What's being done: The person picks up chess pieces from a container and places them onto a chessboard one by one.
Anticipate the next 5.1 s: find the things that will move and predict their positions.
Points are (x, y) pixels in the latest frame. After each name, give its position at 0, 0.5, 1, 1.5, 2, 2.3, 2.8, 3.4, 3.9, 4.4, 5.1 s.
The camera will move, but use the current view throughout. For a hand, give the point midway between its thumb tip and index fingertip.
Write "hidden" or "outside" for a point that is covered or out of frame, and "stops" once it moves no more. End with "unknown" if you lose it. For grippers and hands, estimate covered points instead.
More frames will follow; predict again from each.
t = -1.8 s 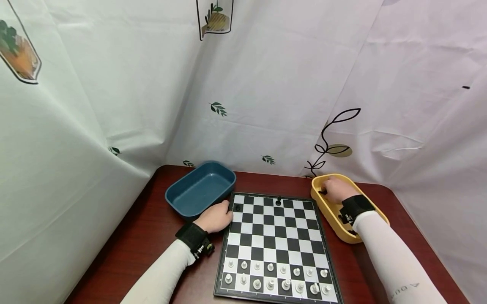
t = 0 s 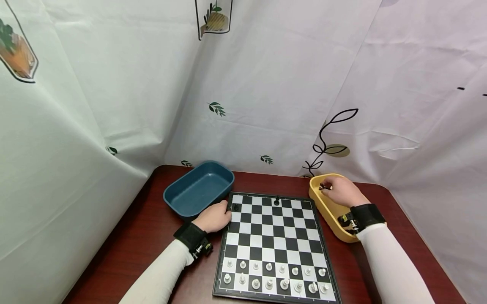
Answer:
black chess bishop: (325, 187) (322, 181) (314, 179) (300, 186) (292, 197) (289, 200) stops
right hand: (325, 189) (321, 185) (313, 182) (300, 189) (292, 199) (290, 201) (289, 203) (289, 203) (293, 199) (311, 188) (337, 183)

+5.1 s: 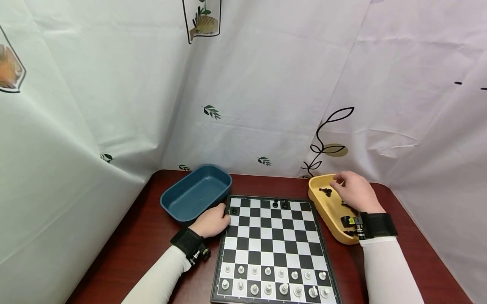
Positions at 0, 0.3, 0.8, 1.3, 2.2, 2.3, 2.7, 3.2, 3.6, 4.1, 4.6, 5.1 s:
right hand: (336, 183) (339, 185) (339, 191) (339, 194) (340, 204) (341, 206) (344, 210) (344, 211) (344, 207) (341, 198) (336, 185) (321, 180)

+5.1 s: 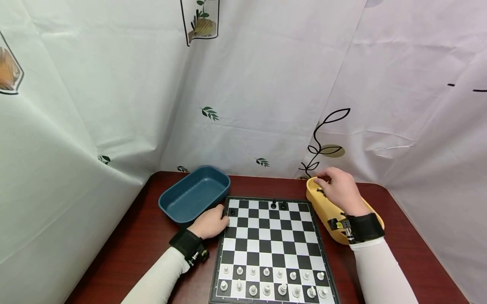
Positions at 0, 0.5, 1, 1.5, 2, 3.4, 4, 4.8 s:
black chess pawn: hidden hidden hidden (257, 206) (247, 209) (243, 210) stops
right hand: (319, 180) (287, 188) (267, 202) (253, 211) (244, 214) (241, 214) (250, 207) (299, 186)

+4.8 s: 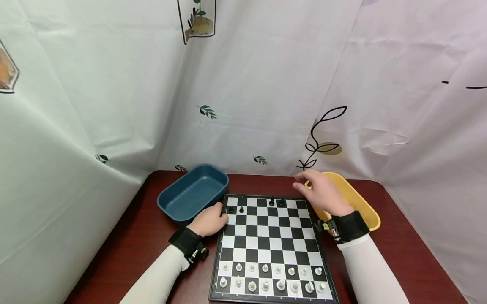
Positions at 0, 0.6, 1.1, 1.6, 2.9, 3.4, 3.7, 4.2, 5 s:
right hand: (297, 184) (324, 177) (326, 182) (327, 184) (344, 213) (349, 215) (345, 214) (343, 213) (334, 191)

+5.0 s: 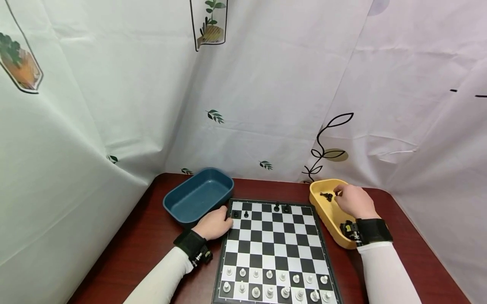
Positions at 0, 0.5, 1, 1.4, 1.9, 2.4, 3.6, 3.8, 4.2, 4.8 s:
black chess bishop: (339, 193) (336, 189) (328, 184) (315, 184) (299, 189) (278, 195) (257, 204) stops
right hand: (340, 197) (335, 192) (328, 187) (315, 187) (297, 192) (276, 199) (255, 209) stops

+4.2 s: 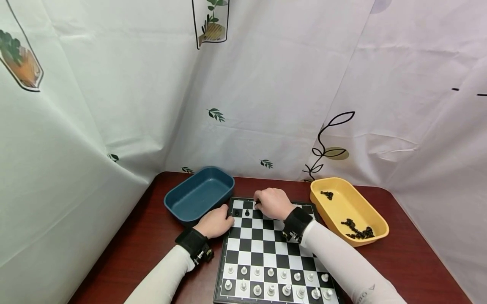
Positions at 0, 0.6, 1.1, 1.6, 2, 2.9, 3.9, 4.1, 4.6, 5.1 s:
right hand: (256, 207) (256, 207) (256, 207) (260, 204) (276, 194) (326, 187) (340, 189) (339, 190) (334, 195) (332, 199)

